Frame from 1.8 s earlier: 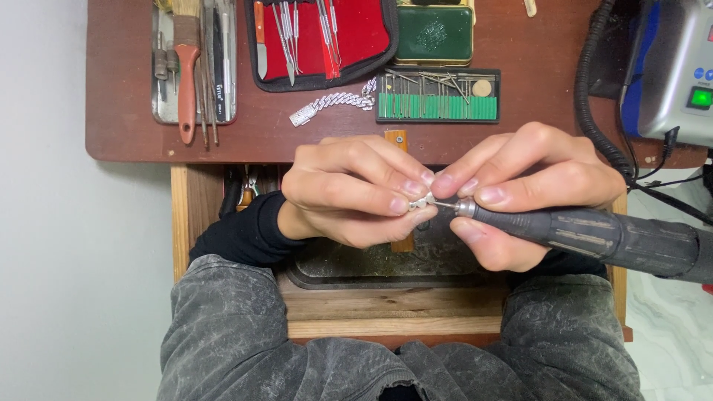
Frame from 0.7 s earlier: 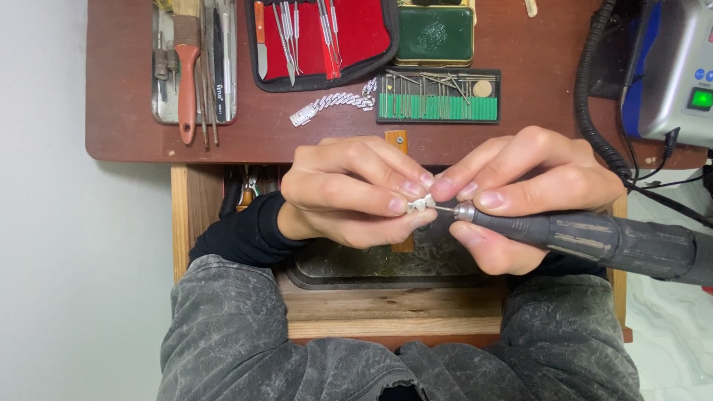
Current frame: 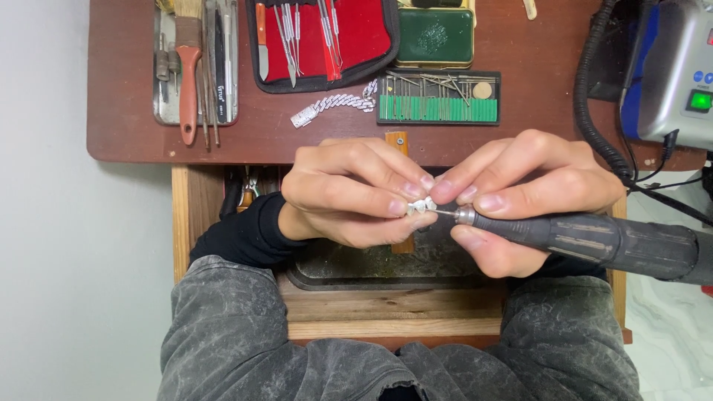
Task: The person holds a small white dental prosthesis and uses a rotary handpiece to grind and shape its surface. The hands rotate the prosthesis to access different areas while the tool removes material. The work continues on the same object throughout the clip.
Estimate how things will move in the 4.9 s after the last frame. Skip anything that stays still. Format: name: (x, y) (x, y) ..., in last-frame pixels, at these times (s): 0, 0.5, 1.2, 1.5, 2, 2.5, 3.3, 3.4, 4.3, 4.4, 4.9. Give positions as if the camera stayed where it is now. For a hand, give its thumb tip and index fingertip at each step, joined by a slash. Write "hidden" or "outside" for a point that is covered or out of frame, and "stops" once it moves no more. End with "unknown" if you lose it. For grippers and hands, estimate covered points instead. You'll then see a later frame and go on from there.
dark gray rotary handpiece: (585, 237) (585, 233) (581, 227) (582, 228) (580, 227) (582, 227) (584, 229) (584, 229) (599, 234) (602, 238) (595, 244)
left hand: (434, 219)/(402, 209) (433, 209)/(394, 181) (441, 212)/(411, 204) (442, 211)/(409, 205) (440, 209)/(408, 203) (442, 212)/(410, 206) (442, 211)/(409, 207) (441, 212)/(411, 206) (449, 217)/(411, 202) (450, 218)/(410, 204) (443, 220)/(416, 192)
right hand: (459, 225)/(490, 210) (460, 221)/(493, 206) (455, 220)/(487, 200) (456, 220)/(484, 199) (452, 217)/(485, 197) (456, 217)/(487, 198) (457, 217)/(488, 198) (455, 218)/(486, 199) (480, 215)/(511, 198) (486, 218)/(520, 202) (474, 224)/(503, 210)

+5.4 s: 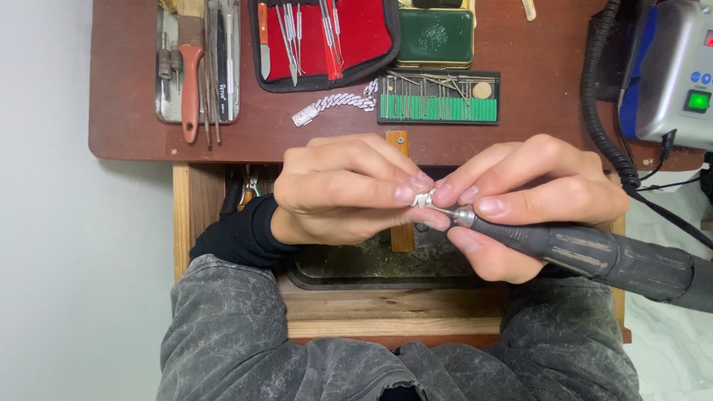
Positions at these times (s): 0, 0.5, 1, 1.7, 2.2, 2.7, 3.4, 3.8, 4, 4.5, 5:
right hand: (452, 230)/(491, 212) (465, 225)/(496, 206) (445, 234)/(486, 220) (443, 232)/(484, 218) (441, 233)/(483, 219) (441, 233)/(483, 219) (439, 233)/(483, 218) (439, 231)/(482, 220) (441, 232)/(483, 218) (441, 237)/(484, 224) (451, 236)/(487, 221)

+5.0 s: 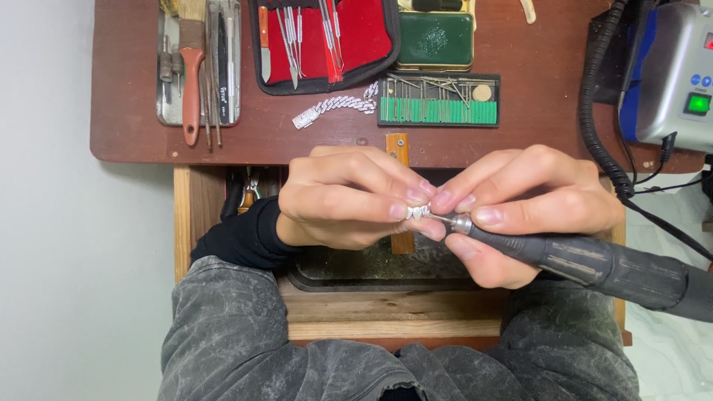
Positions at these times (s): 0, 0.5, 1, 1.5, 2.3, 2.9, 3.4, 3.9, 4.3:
left hand: (431, 229)/(403, 210) (425, 221)/(407, 208) (420, 221)/(407, 212) (421, 220)/(408, 211) (418, 219)/(409, 214) (418, 219)/(410, 214) (417, 216)/(410, 214) (419, 218)/(408, 215) (420, 221)/(408, 215)

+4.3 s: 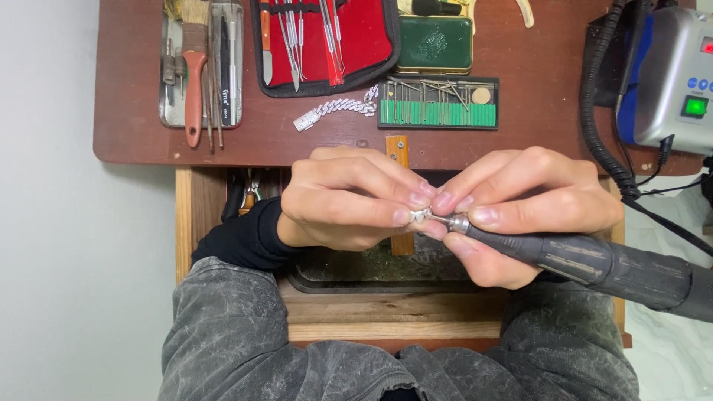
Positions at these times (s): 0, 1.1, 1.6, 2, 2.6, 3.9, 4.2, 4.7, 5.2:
left hand: (420, 221)/(408, 216) (409, 220)/(411, 220) (414, 222)/(411, 219) (415, 219)/(409, 218) (417, 223)/(410, 218) (425, 229)/(404, 215) (435, 235)/(404, 213) (436, 239)/(405, 215) (440, 243)/(404, 213)

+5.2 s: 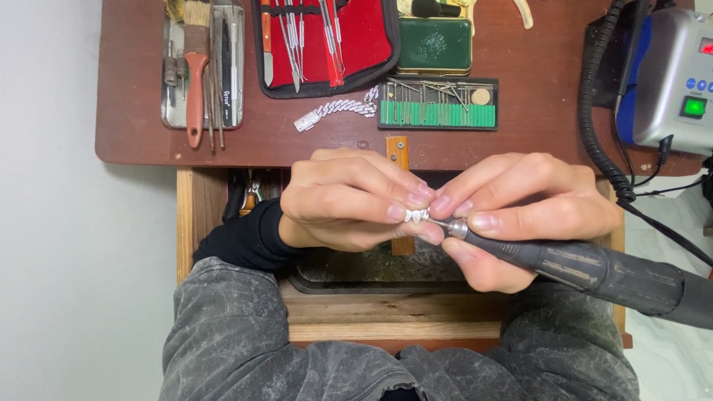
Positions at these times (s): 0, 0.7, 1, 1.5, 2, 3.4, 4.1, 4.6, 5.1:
dark gray rotary handpiece: (575, 265) (581, 250) (586, 238) stops
left hand: (439, 242)/(403, 213) (441, 239)/(407, 216) (447, 229)/(422, 207) (449, 227)/(422, 205) (443, 231)/(424, 209) (435, 229)/(421, 211) (436, 233)/(418, 214) (432, 230)/(417, 216) (431, 225)/(417, 214)
right hand: (448, 241)/(482, 228) (457, 239)/(485, 222) (468, 231)/(492, 214) (466, 227)/(487, 212) stops

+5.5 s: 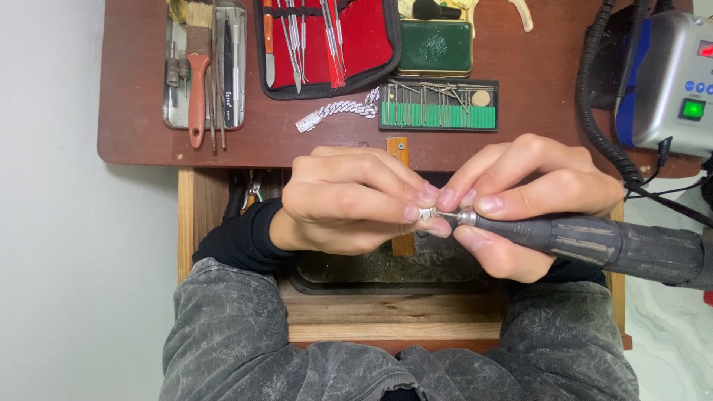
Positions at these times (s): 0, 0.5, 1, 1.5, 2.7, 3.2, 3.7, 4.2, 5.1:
dark gray rotary handpiece: (586, 241) (585, 243) (585, 244) (587, 245) (574, 270) (570, 264) (571, 261) stops
left hand: (435, 224)/(419, 215) (436, 229)/(418, 217) (431, 227)/(416, 216) (433, 227)/(416, 218) (416, 227)/(409, 223) (424, 234)/(410, 226) (431, 227)/(412, 224) stops
right hand: (461, 227)/(487, 212) (461, 230)/(486, 213) (460, 230)/(488, 216) (463, 233)/(488, 216) (449, 242)/(483, 227) stops

